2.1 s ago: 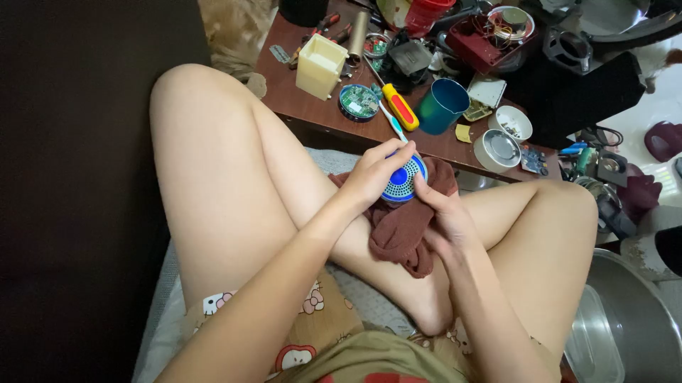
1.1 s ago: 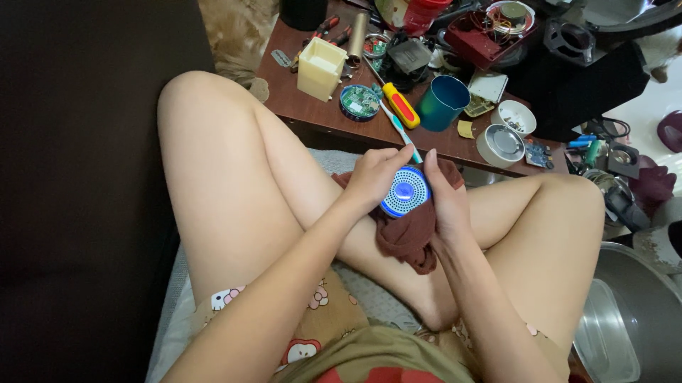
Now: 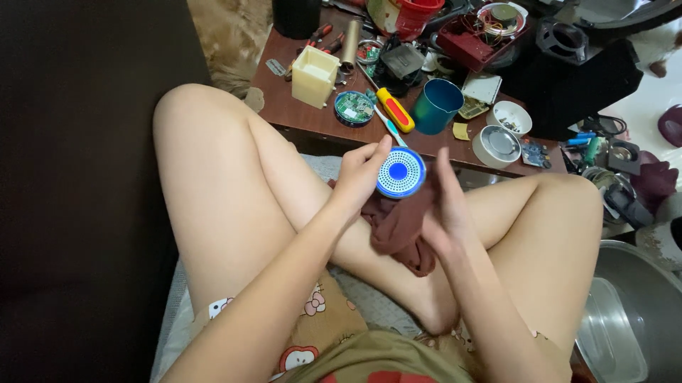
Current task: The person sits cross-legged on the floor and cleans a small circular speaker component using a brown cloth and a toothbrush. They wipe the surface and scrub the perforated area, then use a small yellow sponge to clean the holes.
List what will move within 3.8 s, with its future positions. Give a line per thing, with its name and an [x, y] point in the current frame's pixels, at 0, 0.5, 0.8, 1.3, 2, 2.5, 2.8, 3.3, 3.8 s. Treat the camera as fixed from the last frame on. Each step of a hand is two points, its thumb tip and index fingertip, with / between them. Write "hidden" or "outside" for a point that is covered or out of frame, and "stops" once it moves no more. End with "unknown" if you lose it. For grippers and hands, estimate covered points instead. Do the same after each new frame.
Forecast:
round blue perforated speaker grille: [399, 171] [403, 168] [406, 185] stops
left hand: [387, 140]/[395, 161] [390, 146]/[387, 165] [396, 182]/[382, 174] [281, 161]/[274, 150] [287, 160]/[279, 149] [282, 162]/[277, 151] [284, 164]/[277, 153] [282, 165]/[274, 155] [274, 161]/[265, 147]
right hand: [443, 152]/[407, 154] [424, 170]/[415, 160] [426, 177]/[427, 171] [428, 180]/[420, 178] stops

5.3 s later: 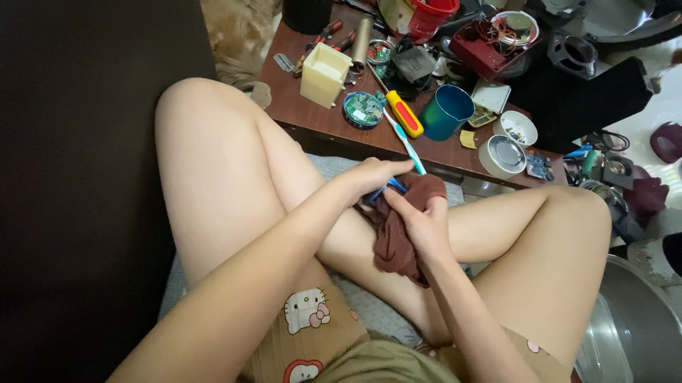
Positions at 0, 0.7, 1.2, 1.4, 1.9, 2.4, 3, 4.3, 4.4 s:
round blue perforated speaker grille: [380, 190] [381, 191] [381, 192] [381, 192] [380, 190] [395, 182] [393, 187] [390, 200] [389, 200]
left hand: [415, 162]/[405, 185] [418, 163]/[401, 190] [417, 166]/[405, 186] [417, 164]/[402, 185] [417, 171]/[404, 182] [426, 180]/[409, 187] [428, 184]/[402, 190] [301, 189]/[307, 166] [300, 190]/[303, 165]
right hand: [389, 192]/[393, 176] [387, 198]/[393, 185] [387, 196]/[395, 182] [390, 197]/[398, 180] [404, 200]/[402, 182] [412, 196]/[401, 185] [407, 200]/[410, 181] [405, 205]/[405, 192] [405, 203]/[406, 194]

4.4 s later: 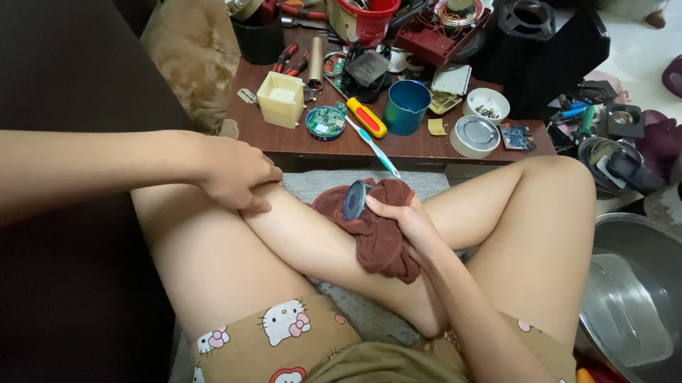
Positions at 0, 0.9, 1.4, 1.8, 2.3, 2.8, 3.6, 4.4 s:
round blue perforated speaker grille: [355, 200] [349, 190] [356, 187] [360, 189] [358, 194] [345, 189] [319, 178] [316, 205]
brown cloth: [378, 232] [375, 233] [377, 230] [380, 229] [377, 230] [374, 229] [378, 203] [345, 220]
left hand: [262, 212]/[266, 187] [327, 194]/[325, 203] [259, 210]/[272, 207] [241, 204]/[259, 210] [259, 213]/[266, 205] [295, 213]/[308, 193] [299, 177]/[294, 181] [279, 207]/[281, 191]
right hand: [370, 200]/[372, 191] [381, 201]/[367, 177] [385, 193]/[377, 177] [389, 194]/[380, 179] [388, 196]/[377, 183] [375, 199]/[371, 179] [408, 159]/[386, 152] [328, 200]/[337, 181]

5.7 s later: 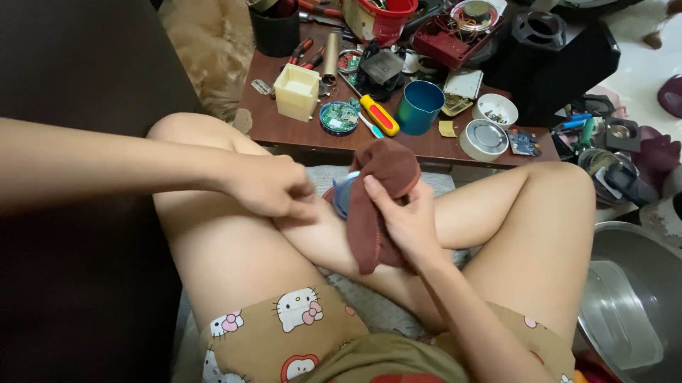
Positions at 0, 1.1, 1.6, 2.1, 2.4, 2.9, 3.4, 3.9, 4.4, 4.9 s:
round blue perforated speaker grille: [345, 194] [344, 195] [340, 201] [339, 206] [345, 203] [361, 188] [334, 170] [310, 161] [322, 173] [345, 185]
brown cloth: [376, 200] [388, 209] [376, 217] [379, 220] [380, 219] [392, 220] [388, 210] [387, 211] [388, 211] [385, 219]
left hand: [313, 219]/[300, 212] [326, 189]/[318, 195] [325, 194]/[316, 196] [322, 202]/[346, 176] [325, 204]/[331, 186] [339, 190]/[344, 187] [312, 167]/[306, 161] [295, 155]/[297, 151] [304, 165]/[298, 164] [330, 174]/[335, 179]
right hand: [370, 183]/[371, 173] [428, 166]/[389, 160] [362, 202]/[353, 178] [364, 200]/[359, 178] [373, 189]/[369, 177] [410, 170]/[397, 166] [420, 166]/[402, 166] [419, 166]/[399, 168] [424, 166]/[398, 167] [413, 170]/[376, 172]

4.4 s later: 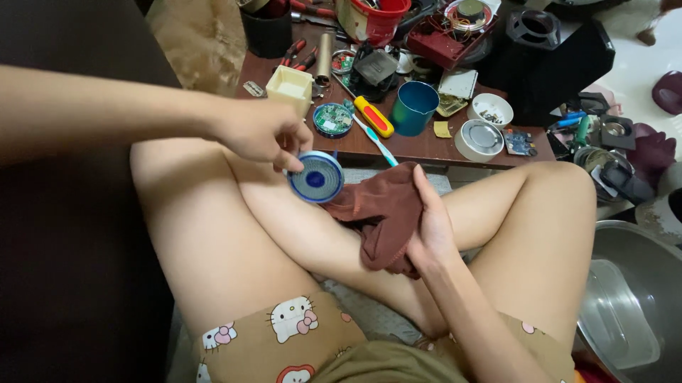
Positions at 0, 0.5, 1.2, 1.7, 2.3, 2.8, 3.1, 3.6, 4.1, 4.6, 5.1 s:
round blue perforated speaker grille: [315, 178] [339, 190] [363, 182] [350, 180] [359, 182] [350, 180] [363, 185] [373, 183] [373, 183] [364, 193] [358, 187]
brown cloth: [384, 216] [380, 224] [374, 219] [398, 212] [379, 213] [385, 220] [389, 217] [373, 229] [378, 233] [392, 224] [409, 212]
left hand: [297, 171]/[290, 170] [324, 179]/[328, 184] [378, 158]/[386, 155] [336, 140]/[367, 164] [342, 143]/[370, 168] [333, 145]/[365, 162] [366, 158]/[367, 163] [400, 177]/[377, 176] [399, 177]/[378, 175] [375, 160]/[377, 174] [349, 140]/[388, 158]
right hand: [419, 169]/[393, 170] [408, 174]/[371, 176] [367, 197]/[361, 192] [428, 173]/[414, 162] [366, 212]/[368, 197] [404, 190]/[397, 182] [397, 192]/[393, 186] [379, 201]/[369, 219] [385, 202]/[376, 210] [415, 183]/[401, 182] [432, 170]/[426, 164]

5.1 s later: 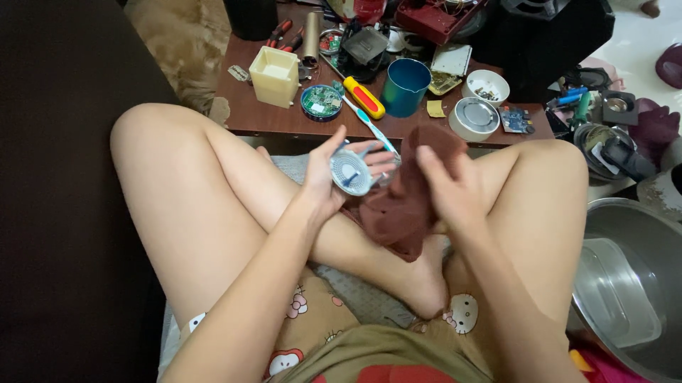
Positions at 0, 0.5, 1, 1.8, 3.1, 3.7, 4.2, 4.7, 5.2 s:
round blue perforated speaker grille: [351, 172] [370, 177] [383, 198] [348, 190] hidden [366, 182] [386, 185] [404, 187] [354, 176]
brown cloth: [403, 197] [372, 223] [382, 233] [405, 238] [378, 208] [432, 204] [365, 197] [402, 218] [376, 198]
left hand: [340, 124]/[381, 141] [356, 132]/[390, 153] [397, 169]/[392, 185] [344, 150]/[364, 169] [369, 168]/[388, 170] [342, 144]/[366, 158] [317, 145]/[363, 143] [361, 150]/[386, 161] [333, 140]/[383, 145]
right hand: [425, 152]/[419, 146] [379, 184]/[382, 186] [411, 166]/[385, 186] [432, 234]/[411, 227] [394, 160]/[392, 154] [499, 147]/[484, 141] [345, 190]/[339, 166] [424, 143]/[413, 162] [377, 159]/[385, 156]

